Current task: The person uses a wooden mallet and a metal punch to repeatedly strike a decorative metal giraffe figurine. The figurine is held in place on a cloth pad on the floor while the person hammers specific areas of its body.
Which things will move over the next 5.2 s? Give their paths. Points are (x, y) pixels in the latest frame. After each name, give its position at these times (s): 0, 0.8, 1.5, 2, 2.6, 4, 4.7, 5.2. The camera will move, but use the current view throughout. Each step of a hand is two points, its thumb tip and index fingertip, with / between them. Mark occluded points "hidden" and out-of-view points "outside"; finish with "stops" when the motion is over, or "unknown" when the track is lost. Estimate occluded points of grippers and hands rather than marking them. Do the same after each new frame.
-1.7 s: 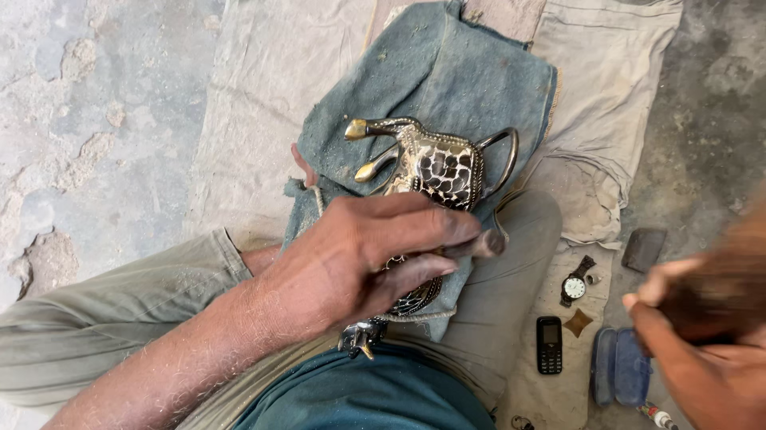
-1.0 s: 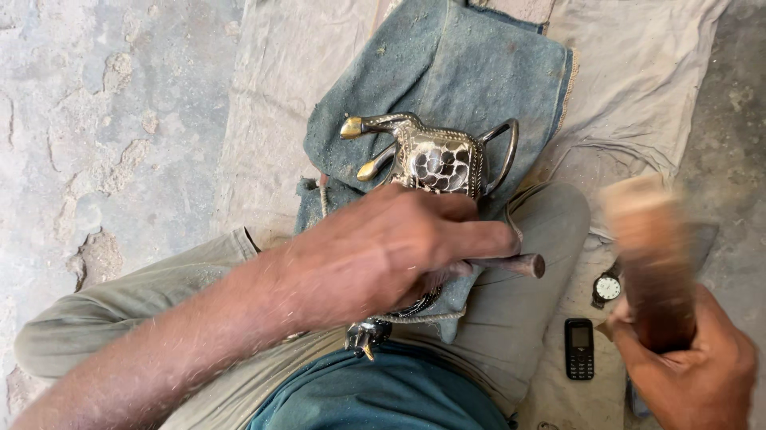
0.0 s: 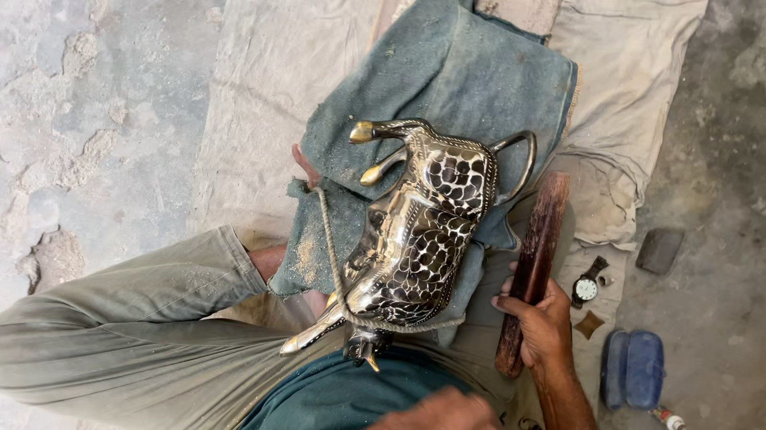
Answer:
wooden mallet stick: (534, 270) (642, 289) (590, 320) (666, 340) (675, 303) (679, 247) (706, 276) (570, 289)
metal punch: hidden (496, 251) (509, 260) (513, 265) (503, 255) (487, 237) (493, 233) (427, 206)
left hand: outside (473, 273)/(521, 234) (462, 268)/(530, 240) (466, 268)/(522, 249) (447, 273)/(505, 234) (454, 271)/(496, 221) (457, 263)/(496, 221) (432, 244)/(450, 185)
right hand: (498, 301)/(512, 269) (557, 358)/(583, 306) (582, 396)/(599, 364) (571, 391)/(584, 359) (608, 347)/(628, 319) (616, 319)/(633, 296) (639, 301)/(647, 268) (535, 314)/(548, 291)

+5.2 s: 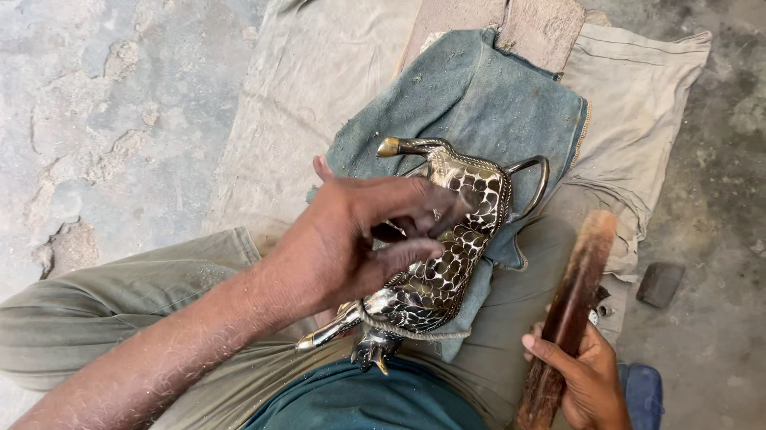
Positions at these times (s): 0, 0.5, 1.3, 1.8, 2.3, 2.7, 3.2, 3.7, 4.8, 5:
wooden mallet stick: (571, 317) (733, 292) (730, 249) (750, 324) (640, 234) outside (668, 224) (670, 243) outside (672, 227)
metal punch: (440, 220) (476, 246) (473, 244) (474, 243) (466, 224) (457, 208) (474, 228) (481, 230) (489, 218) (471, 207)
left hand: (444, 256)/(463, 202) (460, 270)/(495, 224) (450, 271)/(486, 230) (453, 270)/(487, 225) (462, 261)/(490, 201) (458, 243)/(464, 197) (460, 258)/(487, 214) (466, 264)/(498, 216) (464, 255)/(491, 207) (471, 253)/(493, 194)
right hand: (535, 340)/(549, 317) (617, 351)/(635, 321) (671, 323)/(686, 292) (681, 309)/(728, 272) (721, 306)/(719, 264) (672, 298)/(699, 264) (678, 301)/(695, 255) (674, 300)/(689, 264) (721, 270)/(751, 261) (691, 301)/(698, 257)

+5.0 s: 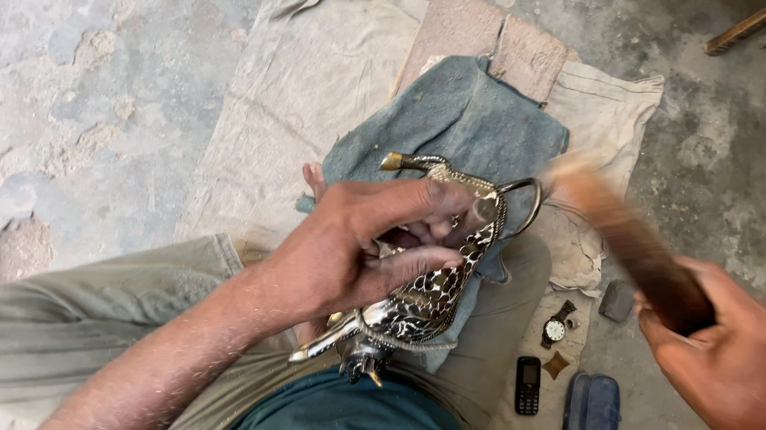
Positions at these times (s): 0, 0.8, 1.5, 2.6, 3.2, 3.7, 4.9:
wooden mallet stick: (632, 248) (655, 294) (646, 324) (640, 342) (677, 334) (702, 219) (670, 223)
metal punch: (467, 225) (486, 271) (493, 277) (505, 240) (475, 214) (486, 224) (489, 230)
left hand: (466, 269)/(488, 214) (468, 297)/(499, 255) (466, 298)/(509, 261) (474, 277)/(513, 238) (460, 255)/(488, 196) (466, 262)/(498, 208) (463, 270)/(491, 219)
right hand: (648, 316)/(654, 276) (618, 371)/(649, 343) (601, 388)/(621, 332) (563, 372)/(581, 361) (606, 343)/(643, 296) (621, 309)/(631, 282) (616, 309)/(613, 271)

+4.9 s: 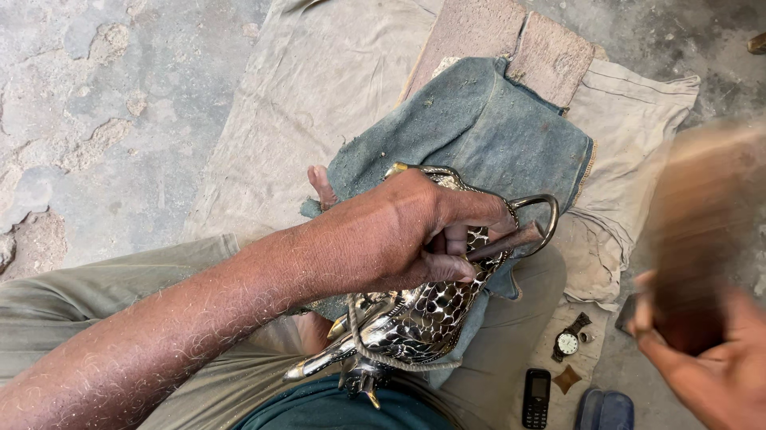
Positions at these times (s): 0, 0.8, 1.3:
wooden mallet stick: (700, 239) (713, 230) (638, 243)

